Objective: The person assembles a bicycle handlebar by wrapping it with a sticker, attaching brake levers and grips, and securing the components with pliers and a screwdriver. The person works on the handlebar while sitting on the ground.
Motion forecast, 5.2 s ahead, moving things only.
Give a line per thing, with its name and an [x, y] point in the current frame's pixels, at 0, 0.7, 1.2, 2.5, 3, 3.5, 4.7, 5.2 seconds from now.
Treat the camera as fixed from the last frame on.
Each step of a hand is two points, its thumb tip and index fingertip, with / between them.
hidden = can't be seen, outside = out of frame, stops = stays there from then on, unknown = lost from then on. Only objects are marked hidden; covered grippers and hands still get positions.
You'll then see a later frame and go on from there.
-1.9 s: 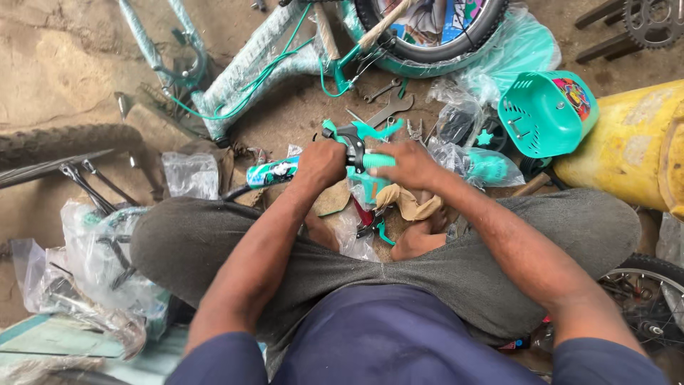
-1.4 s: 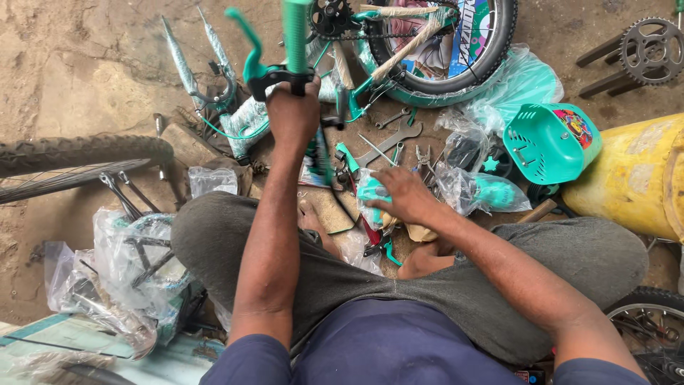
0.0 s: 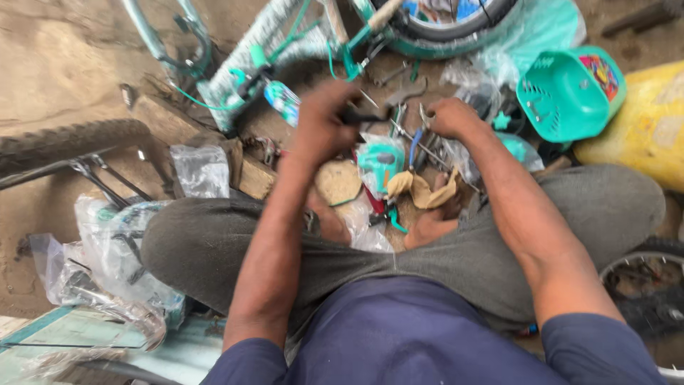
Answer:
black handlebar with printed teal pad: [299, 112] [316, 129] [326, 132] [338, 133] [339, 124] [339, 122] [324, 119] [314, 104]
teal and black brake lever: [391, 218] [396, 215] [391, 192] [441, 91] [453, 108] [462, 99] [399, 144] [428, 124]
left hand: [357, 119]/[358, 104] [370, 158]/[378, 147] [397, 154]/[399, 142] [404, 145]/[404, 131] [409, 142]/[402, 128] [406, 141]/[401, 125] [385, 131]/[383, 109] [362, 124]/[361, 119]
right hand: [424, 125]/[427, 113] [380, 201]/[379, 201] [390, 180]/[382, 171] [442, 120]/[448, 96] [418, 110]/[419, 105] [420, 118]/[411, 127] [393, 147]/[395, 128] [392, 146]/[391, 133]

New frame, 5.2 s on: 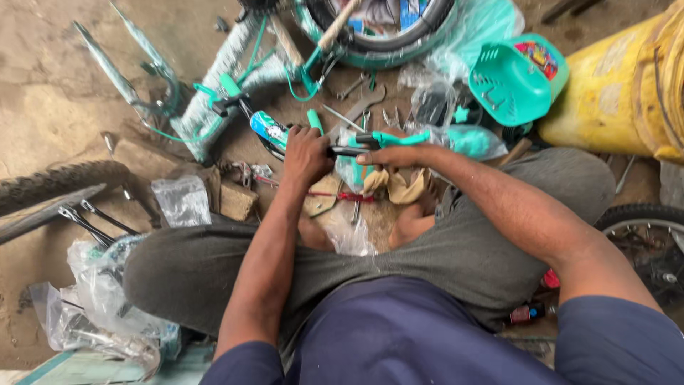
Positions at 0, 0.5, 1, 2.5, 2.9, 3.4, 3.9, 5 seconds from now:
black handlebar with printed teal pad: [281, 139] [287, 128] [289, 125] [286, 129] [288, 125] [283, 119] [285, 127] [282, 126]
teal and black brake lever: [390, 139] [381, 139] [405, 107] [376, 106] [370, 114] [364, 106] [357, 113] [357, 123]
left hand: [330, 149]/[327, 145] [341, 132]/[338, 127] [341, 125]/[340, 122] [343, 123]/[342, 114] [345, 117]/[341, 118] [343, 119]/[337, 116] [341, 116]/[337, 116] [341, 123]/[338, 120]
right hand: [358, 165]/[357, 153] [390, 137]/[392, 125] [384, 144]/[395, 143] [408, 140]/[394, 159] [427, 130]/[415, 134] [381, 158]/[374, 163] [382, 153]/[369, 154] [325, 175]/[326, 170]

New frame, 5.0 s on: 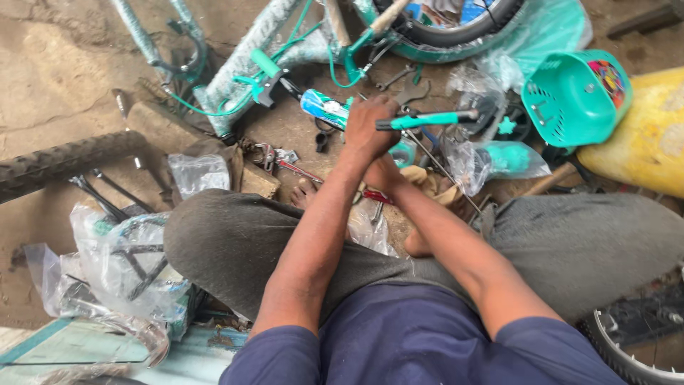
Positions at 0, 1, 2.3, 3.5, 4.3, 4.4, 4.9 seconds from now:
teal and black brake lever: [415, 122] [420, 121] [399, 151] [409, 146] [400, 154] [399, 161] [390, 168]
teal ribbed handlebar grip: hidden hidden [474, 135] [472, 131] [447, 142] [447, 147] [417, 151]
left hand: [398, 119]/[395, 116] [397, 120]/[395, 116] [399, 118]/[385, 122] [400, 126]/[391, 125] [396, 129]/[387, 128] [395, 131]/[385, 133] [390, 130]/[380, 131]
right hand: [357, 164]/[358, 159] [373, 181]/[363, 168] [464, 147]/[468, 121] [478, 133]/[479, 124] [448, 157]/[440, 129] [449, 157]/[444, 134] [410, 157]/[408, 135]

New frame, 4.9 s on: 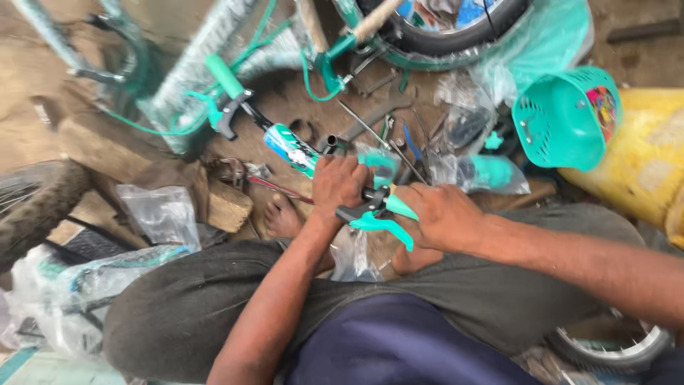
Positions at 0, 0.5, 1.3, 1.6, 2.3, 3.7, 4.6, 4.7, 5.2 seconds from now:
black handlebar with printed teal pad: [300, 155] [295, 152] [391, 183] [438, 183] [579, 179] [466, 117] [471, 140] [483, 147] [492, 140]
teal and black brake lever: [372, 220] [365, 202] [366, 280] [353, 250] [374, 131] [328, 117] [356, 176] [358, 199] [366, 197]
teal ribbed handlebar grip: [404, 205] [394, 193] [420, 318] [368, 303] [345, 220] [342, 169] [331, 201] [346, 224] [348, 212]
left hand: [372, 172]/[360, 174] [372, 169]/[358, 172] [451, 291]/[450, 291] [440, 287]/[449, 251] [357, 263]/[345, 230] [340, 179]/[337, 166] [367, 175]/[353, 163] [372, 189]/[368, 188] [377, 196]/[364, 196]
right hand: [395, 216]/[393, 188] [406, 216]/[399, 187] [430, 170]/[400, 178] [437, 177]/[425, 170] [607, 171]/[614, 156] [499, 106]/[526, 95] [515, 123]/[539, 102] [519, 125]/[538, 102] [521, 121]/[539, 96]

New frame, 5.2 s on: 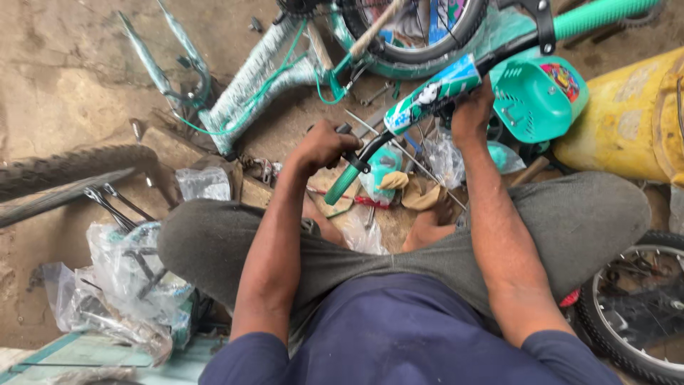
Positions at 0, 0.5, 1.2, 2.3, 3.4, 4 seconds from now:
black handlebar with printed teal pad: [433, 97] [408, 103] [399, 74] [265, 82] [245, 72] [236, 75]
teal and black brake lever: [348, 150] [325, 159] [449, 78] hidden hidden hidden
teal ribbed handlebar grip: [342, 184] [315, 191] [470, 101] hidden hidden hidden
teal pedals in clear bag: [382, 173] [382, 173] [382, 173] [365, 182] [366, 188] [335, 171]
left hand: [355, 145]/[348, 152] [338, 146]/[336, 148] [327, 138]/[325, 141] [304, 92]/[317, 117] [289, 77]/[296, 93] [289, 77]/[301, 89]
right hand: [456, 89]/[461, 69] [426, 98]/[426, 87] [387, 90]/[374, 93] [375, 196]/[368, 187] [365, 163]/[368, 159] [357, 156]/[352, 164]

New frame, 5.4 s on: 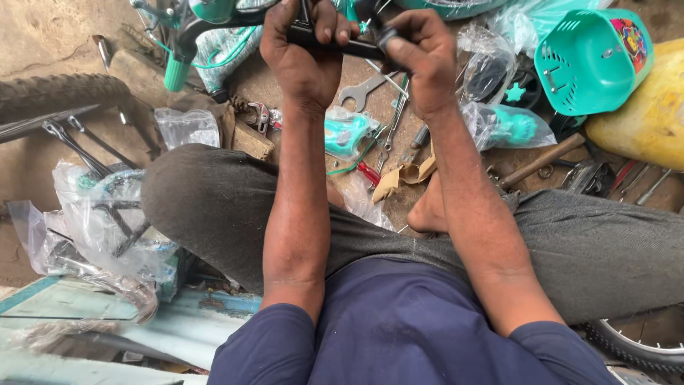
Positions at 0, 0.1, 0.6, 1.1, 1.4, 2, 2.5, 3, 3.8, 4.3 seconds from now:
black handlebar with printed teal pad: [230, 15] [226, 12] outside [257, 2] outside [266, 10] [251, 11] [239, 7] [168, 25] outside
teal ribbed handlebar grip: [176, 73] [178, 71] [235, 86] [267, 97] [285, 83] hidden hidden [274, 77] [278, 78] [280, 79]
teal pedals in clear bag: [347, 135] [347, 135] [347, 135] [347, 135] [347, 135] [354, 121] [377, 75] [356, 80] [327, 88] [327, 88]
teal bottle in clear bag: [507, 126] [507, 126] [507, 126] [507, 126] [507, 126] [507, 126] [507, 126] [507, 126] [507, 126] [534, 134]
black clamp bracket: [379, 27] [387, 32] [382, 36] [356, 41] [353, 24] [365, 31] [352, 24] [346, 20] [275, 27] [375, 20]
left hand: [283, 0]/[309, 11] [282, 3]/[312, 6] [315, 22]/outside [324, 23]/[356, 1] [327, 17]/outside [348, 23]/outside [335, 14]/outside [328, 15]/outside [254, 19]/outside [359, 4]/outside
right hand: [391, 47]/[393, 27] [401, 44]/[403, 23] [372, 66]/[384, 24] [378, 64]/[378, 35] [360, 113]/[378, 80] [356, 125]/[363, 128] [414, 79]/[411, 79] [375, 106]/[386, 110] [361, 93]/[365, 86] [472, 132]/[475, 119]

